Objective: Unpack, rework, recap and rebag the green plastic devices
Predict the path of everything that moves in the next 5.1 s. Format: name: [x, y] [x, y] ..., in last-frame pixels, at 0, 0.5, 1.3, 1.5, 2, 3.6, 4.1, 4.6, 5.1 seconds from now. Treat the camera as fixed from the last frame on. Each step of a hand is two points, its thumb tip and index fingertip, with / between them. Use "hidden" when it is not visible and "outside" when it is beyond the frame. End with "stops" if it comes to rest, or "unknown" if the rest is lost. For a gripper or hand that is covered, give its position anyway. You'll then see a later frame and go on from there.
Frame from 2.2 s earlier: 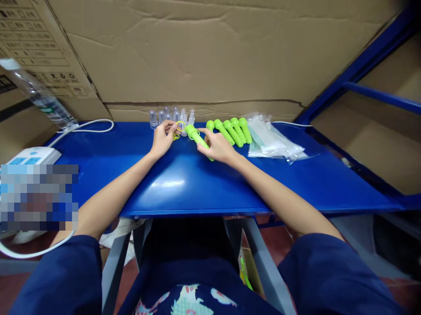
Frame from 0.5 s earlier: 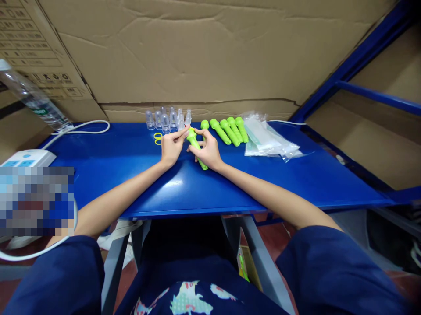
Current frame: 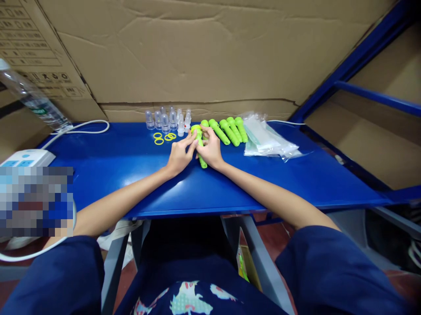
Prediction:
green plastic device: [199, 146] [199, 146] [199, 147] [198, 148] [195, 144] [215, 136] [202, 131] stops
green plastic device: [219, 132] [219, 132] [219, 132] [219, 132] [219, 132] hidden hidden [213, 127] [202, 144]
yellow ring: [195, 129] [195, 130] [195, 131] [192, 133] [194, 129] [213, 122] hidden hidden hidden
yellow ring: [172, 136] [172, 136] [172, 136] [172, 136] [172, 136] [172, 136] [171, 135] [178, 126] [186, 130]
left hand: [198, 142]/[203, 134] [192, 134]/[193, 130] [191, 133]/[190, 133] [196, 135]/[194, 130] [192, 133]/[187, 128] [170, 133]/[168, 134] [171, 139]/[172, 139] [177, 125]/[175, 128] [185, 129]/[183, 131]
right hand: [189, 137]/[196, 125] [187, 137]/[196, 124] [187, 140]/[195, 125] [186, 140]/[192, 127] [189, 136]/[196, 128] [210, 133]/[215, 121] [207, 129]/[208, 125] [205, 125]/[211, 113] [192, 143]/[191, 131]

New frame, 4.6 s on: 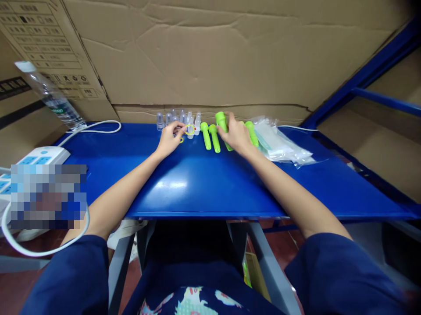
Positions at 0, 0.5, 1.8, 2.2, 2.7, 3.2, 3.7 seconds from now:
green plastic device: [224, 130] [214, 147] [210, 147] stops
yellow ring: [190, 129] [197, 132] [205, 128] stops
left hand: [188, 127]/[186, 130] [197, 132]/[194, 133] [203, 130]/[203, 129] [206, 134]/[207, 133] [207, 131]/[207, 128] [205, 133]/[205, 131] [208, 132]/[208, 131]
right hand: [216, 128]/[222, 116] [204, 146]/[202, 133] [198, 141]/[210, 133] [200, 138]/[209, 132] [198, 137]/[209, 128] [199, 137]/[209, 131] [200, 138]/[209, 132]

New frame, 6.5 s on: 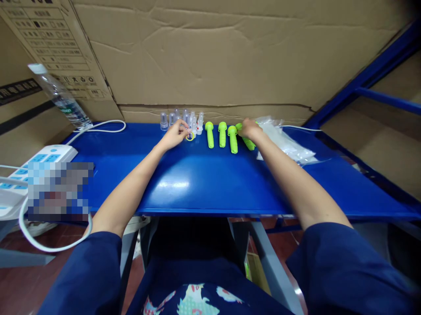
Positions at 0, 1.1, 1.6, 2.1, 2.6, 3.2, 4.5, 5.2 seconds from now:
green plastic device: [245, 136] [213, 152] stops
yellow ring: [189, 136] [206, 131] [204, 129] [206, 132] [204, 133] [205, 131] [213, 133] [209, 136]
left hand: [190, 130]/[188, 130] [208, 137]/[206, 130] [207, 132]/[205, 129] [207, 130]/[204, 129] [209, 134]/[205, 130] [208, 132]/[200, 127] [212, 134]/[206, 130] [207, 132]/[202, 134]
right hand: [239, 134]/[243, 125] [202, 142]/[202, 132] [201, 140]/[201, 128] [200, 136]/[204, 131] [197, 144]/[205, 134] [198, 142]/[205, 133] [206, 137]/[214, 129] [202, 142]/[210, 132]

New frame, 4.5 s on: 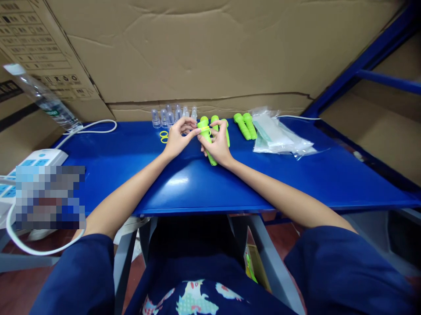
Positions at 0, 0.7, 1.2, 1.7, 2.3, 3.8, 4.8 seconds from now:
left hand: [204, 129]/[198, 125] [199, 128]/[195, 130] [199, 125]/[191, 134] [202, 122]/[192, 135] [198, 134]/[195, 127] [199, 136]/[193, 135] [200, 130]/[194, 125]
right hand: [198, 133]/[206, 124] [194, 138]/[202, 128] [192, 141]/[200, 130] [193, 139]/[198, 128] [199, 132]/[203, 130] [194, 142]/[197, 127] [204, 120]/[206, 128]

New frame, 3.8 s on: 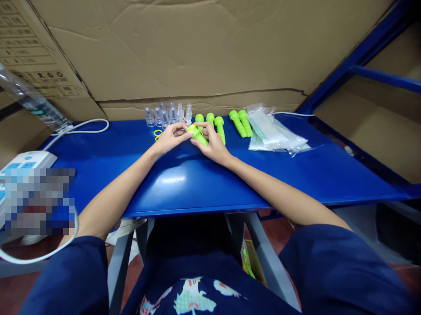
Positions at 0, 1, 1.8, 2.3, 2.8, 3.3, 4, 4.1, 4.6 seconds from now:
green plastic device: [201, 140] [206, 143] [204, 143] [204, 143] [199, 131] [198, 139] [230, 124] [230, 127] [225, 125]
yellow ring: [191, 129] [197, 127] [198, 126] [198, 127] [195, 119] [195, 123] [228, 114] [228, 118] hidden
left hand: [194, 135]/[188, 134] [195, 129]/[188, 124] [193, 127]/[191, 130] [192, 130]/[190, 137] [191, 124]/[189, 120] [195, 125]/[190, 125] [188, 124]/[186, 120] [189, 125]/[187, 122] [173, 126]/[173, 125]
right hand: [189, 142]/[192, 126] [199, 119]/[201, 126] [199, 119]/[199, 131] [203, 122]/[198, 132] [196, 129]/[195, 120] [192, 137]/[197, 120] [223, 119]/[231, 111] [226, 124]/[233, 115] [231, 127]/[237, 120]

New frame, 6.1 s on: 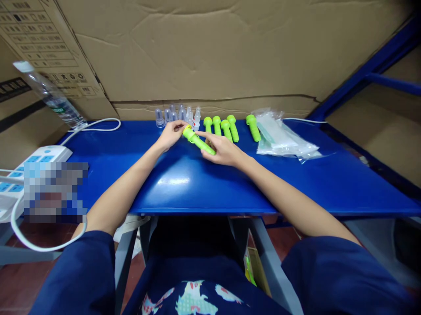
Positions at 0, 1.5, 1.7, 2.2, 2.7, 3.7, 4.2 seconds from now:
green plastic device: [199, 142] [210, 140] [208, 142] [210, 141] [208, 142] [203, 149] [210, 150]
yellow ring: [187, 129] [204, 123] [204, 125] [207, 125] [204, 125] [193, 140] [194, 140]
left hand: [190, 125]/[189, 129] [210, 131]/[202, 112] [208, 131]/[203, 116] [209, 130]/[206, 119] [205, 130]/[204, 118] [197, 138]/[195, 136] [194, 150]/[198, 137]
right hand: [203, 151]/[193, 134] [197, 141]/[199, 119] [197, 138]/[203, 119] [196, 135]/[208, 121] [196, 141]/[206, 126] [197, 156]/[204, 139] [203, 157]/[204, 141]

